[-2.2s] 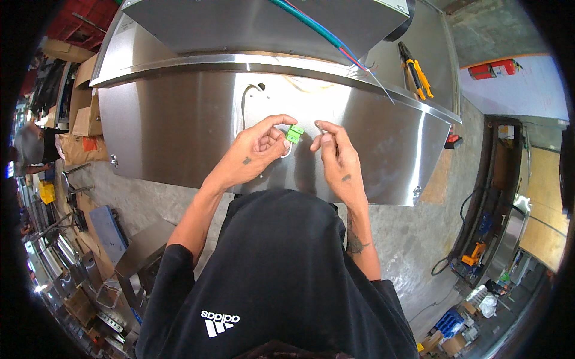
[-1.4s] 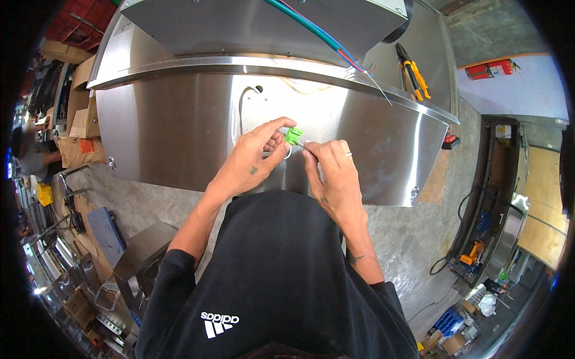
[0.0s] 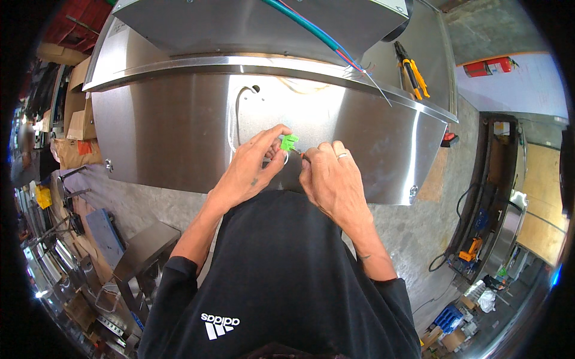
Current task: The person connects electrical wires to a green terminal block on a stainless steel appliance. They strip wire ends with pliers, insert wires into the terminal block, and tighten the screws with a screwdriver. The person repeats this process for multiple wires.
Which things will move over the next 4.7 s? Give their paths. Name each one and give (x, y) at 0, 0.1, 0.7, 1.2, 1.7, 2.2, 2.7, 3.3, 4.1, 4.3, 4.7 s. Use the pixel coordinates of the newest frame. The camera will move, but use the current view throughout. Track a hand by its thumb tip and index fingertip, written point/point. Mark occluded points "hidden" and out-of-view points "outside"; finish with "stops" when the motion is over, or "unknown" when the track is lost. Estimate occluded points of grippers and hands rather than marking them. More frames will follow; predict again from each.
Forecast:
small screwdriver: (303, 154) (302, 155) (304, 153) (304, 155) (303, 158) (303, 158) (304, 159) (302, 162) (311, 153) (310, 139) (309, 134)
right hand: (302, 163)/(310, 161) (304, 162)/(310, 162) (307, 161)/(316, 163) (307, 162)/(320, 168) (307, 164)/(314, 167) (305, 164)/(313, 165) (304, 166)/(313, 164) (307, 161)/(305, 178) (310, 156)/(310, 161) (304, 138)/(301, 143) (301, 133)/(295, 144)

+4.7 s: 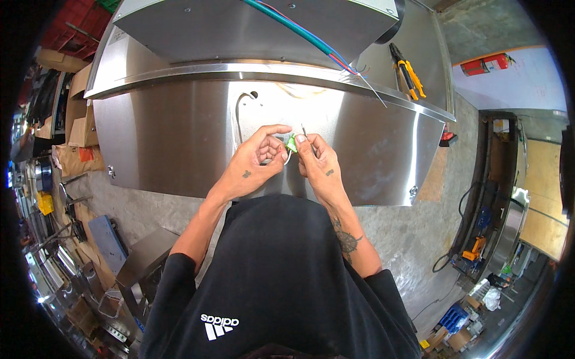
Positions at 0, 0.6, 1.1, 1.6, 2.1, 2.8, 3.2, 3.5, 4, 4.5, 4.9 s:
green terminal block: (292, 144) (292, 143) (292, 143) (292, 142) (292, 145) (291, 150) (292, 151) (286, 154) stops
small screwdriver: (307, 137) (308, 142) (314, 135) (309, 156) (314, 159) (303, 157) (301, 160) (303, 165) stops
white cable: (235, 138) (236, 136) (235, 136) (233, 137) (230, 141) stops
left hand: (287, 157)/(290, 130) (287, 152)/(292, 131) (287, 157)/(293, 133) (287, 154)/(292, 132) (287, 155)/(295, 132) (285, 160)/(294, 140) (285, 161)/(294, 140) (279, 164)/(289, 143) (279, 167)/(289, 147) (277, 166)/(287, 145) (280, 164)/(289, 142)
right hand: (300, 137)/(294, 148) (296, 139)/(293, 148) (314, 140)/(313, 140) (308, 162)/(309, 153) (314, 172)/(305, 155) (304, 164)/(310, 161) (305, 172)/(309, 162) (300, 170)/(309, 165) (299, 167)/(304, 175) (298, 170)/(305, 179) (304, 166)/(307, 178)

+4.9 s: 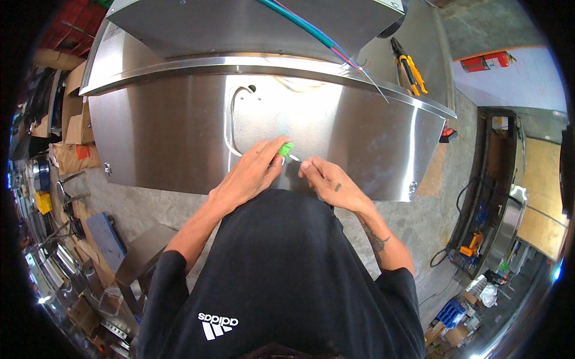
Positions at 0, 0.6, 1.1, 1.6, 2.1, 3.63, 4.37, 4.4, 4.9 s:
green terminal block: (286, 149) (287, 137) (290, 133) (291, 131) (292, 131) (286, 134) (288, 133) stops
small screwdriver: (298, 161) (306, 135) (303, 129) (306, 127) (306, 127) (304, 134) (304, 145) stops
white cable: (226, 139) (231, 133) (231, 132) stops
left hand: (279, 159)/(288, 137) (282, 149)/(284, 123) (281, 145)/(274, 128) (277, 145)/(279, 135) (280, 144)/(281, 136) (285, 142)/(280, 132) (287, 146)/(290, 126) (287, 144)/(290, 123) (287, 141)/(290, 118)
right hand: (303, 161)/(306, 174) (294, 134)/(290, 140) (295, 133)/(291, 140) (299, 129)/(296, 141) (299, 128)/(298, 142) (291, 131)/(292, 138) (306, 148)/(310, 144) (305, 149)/(310, 144) (303, 152)/(307, 145)

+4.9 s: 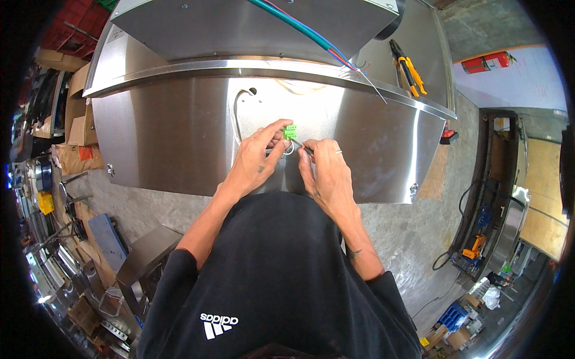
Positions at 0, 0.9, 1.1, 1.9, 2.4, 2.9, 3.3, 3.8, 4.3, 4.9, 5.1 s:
green terminal block: (289, 132) (290, 136) (290, 136) (291, 137) (292, 140) (291, 142) stops
left hand: (287, 144)/(289, 121) (285, 148)/(293, 125) (285, 148)/(294, 125) (285, 148)/(295, 126) (285, 152)/(294, 131) (284, 153)/(294, 131) (284, 151)/(292, 131) (283, 151)/(291, 130) stops
right hand: (302, 155)/(307, 147) (300, 156)/(308, 156) (299, 156)/(308, 156) (305, 158)/(313, 158) (305, 158)/(315, 160) (304, 158)/(316, 163) (304, 160)/(315, 165) (305, 157)/(315, 160) (304, 157)/(313, 159) (303, 152)/(310, 164) (307, 149)/(306, 165)

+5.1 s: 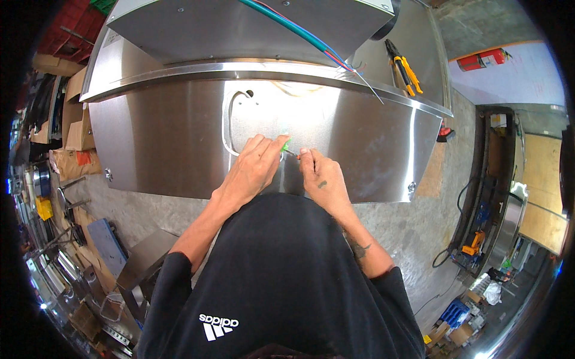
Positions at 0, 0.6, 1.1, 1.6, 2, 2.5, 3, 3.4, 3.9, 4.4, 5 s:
green terminal block: (285, 146) (283, 141) (309, 135) (290, 148) stops
small screwdriver: (296, 155) (297, 140) (325, 133) (333, 138) (385, 84) (392, 51) stops
teal-sleeved colored wire bundle: (322, 47) (322, 47) (322, 47) (284, 77) (266, 82) (271, 83) (278, 84) (267, 86) (259, 90) (261, 92) (239, 90)
white cable: (224, 138) (228, 124) (236, 112) (227, 122) stops
left hand: (277, 155)/(287, 135) (277, 152)/(278, 127) (315, 115)/(310, 91) (310, 99)/(319, 100) (289, 114)/(277, 107) (295, 112)/(282, 112) (327, 135)/(331, 120) (317, 136)/(313, 127) (309, 157)/(307, 147) (313, 161)/(313, 151) (288, 145)/(288, 139)
right hand: (303, 150)/(303, 166) (281, 140)/(277, 143) (312, 127)/(307, 132) (321, 130)/(323, 125) (379, 94)/(384, 81) (341, 126)/(330, 113) (342, 127)/(334, 124) (341, 155)/(340, 145) (325, 140)/(317, 131) (328, 154)/(326, 143) (389, 100)/(382, 102)

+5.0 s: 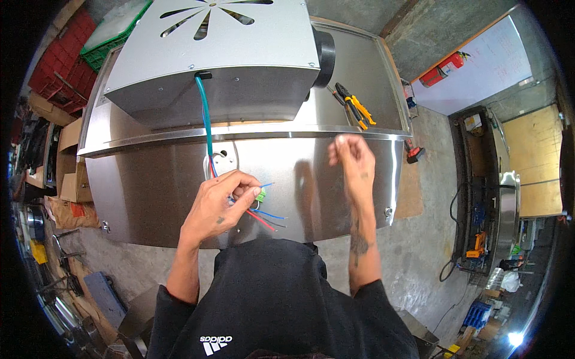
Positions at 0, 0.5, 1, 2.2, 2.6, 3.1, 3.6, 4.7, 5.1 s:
yellow and black pliers: (355, 106) (368, 97) (296, 184) (275, 193) (274, 193) (274, 194) (276, 195) (273, 193) (271, 194)
left hand: (257, 192)/(257, 187) (263, 181)/(261, 175) (267, 186)/(266, 178) (262, 186)/(261, 179) (263, 189)/(260, 181) (262, 190)/(261, 181) (264, 189)/(262, 181) (259, 189)/(254, 189) (271, 195)/(252, 191)
right hand: (341, 140)/(337, 142) (359, 105)/(373, 99) (288, 192)/(290, 194) (268, 203)/(271, 195) (269, 204)/(274, 197) (268, 205)/(274, 198) (269, 204)/(276, 199) (267, 205)/(276, 195) (264, 207)/(269, 198)

